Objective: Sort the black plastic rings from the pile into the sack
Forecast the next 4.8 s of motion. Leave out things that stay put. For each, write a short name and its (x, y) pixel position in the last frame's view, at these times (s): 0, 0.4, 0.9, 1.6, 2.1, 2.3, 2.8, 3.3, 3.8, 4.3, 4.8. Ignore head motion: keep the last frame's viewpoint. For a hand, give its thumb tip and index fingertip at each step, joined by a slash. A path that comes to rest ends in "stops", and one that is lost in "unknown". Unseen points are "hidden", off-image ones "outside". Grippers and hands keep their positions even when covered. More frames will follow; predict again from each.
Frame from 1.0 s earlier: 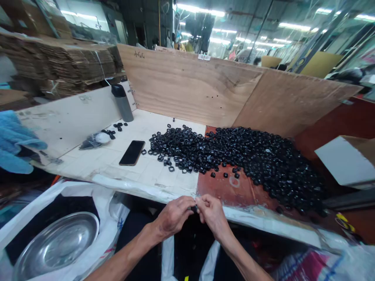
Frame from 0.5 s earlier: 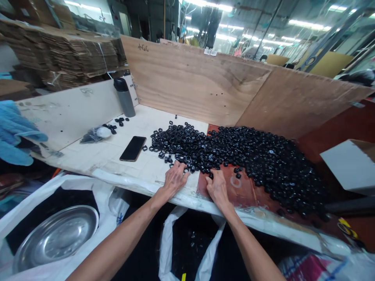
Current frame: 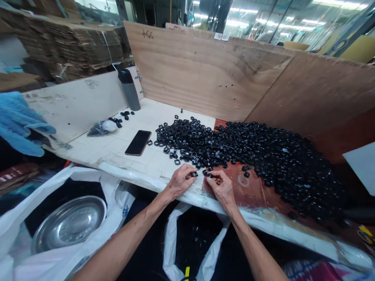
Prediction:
black plastic ring: (210, 176) (201, 177) (200, 177) (198, 178) (198, 177) (199, 177) hidden hidden hidden hidden hidden
black plastic ring: (177, 162) (177, 162) (177, 162) (177, 162) (177, 162) (177, 162) (177, 162) (192, 173) (196, 175) stops
black plastic ring: hidden hidden hidden hidden hidden hidden (211, 170) (209, 171) (201, 175) stops
left hand: (194, 178)/(198, 171) (196, 181)/(197, 174) (197, 181)/(199, 176) (197, 181)/(199, 176) (196, 180)/(198, 175) (196, 181)/(199, 176) (178, 169)/(174, 165) (189, 176)/(195, 170) (196, 179)/(198, 173) (197, 179)/(197, 180) (196, 179)/(199, 172)
right hand: (208, 178)/(209, 176) (199, 180)/(198, 175) (200, 179)/(200, 176) (202, 179)/(201, 186) (201, 181)/(201, 182) (201, 179)/(199, 178) (214, 173)/(215, 170) (209, 173)/(211, 173) (203, 177)/(202, 173) stops

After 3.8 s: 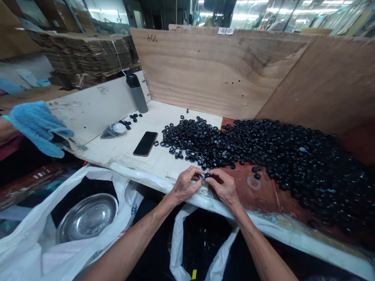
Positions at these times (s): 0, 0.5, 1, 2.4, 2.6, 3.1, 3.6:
right hand: (208, 178)/(208, 174) (207, 179)/(207, 176) (207, 178)/(206, 176) (204, 182)/(205, 185) (204, 183)/(206, 185) (206, 183)/(208, 187) (214, 177)/(217, 180)

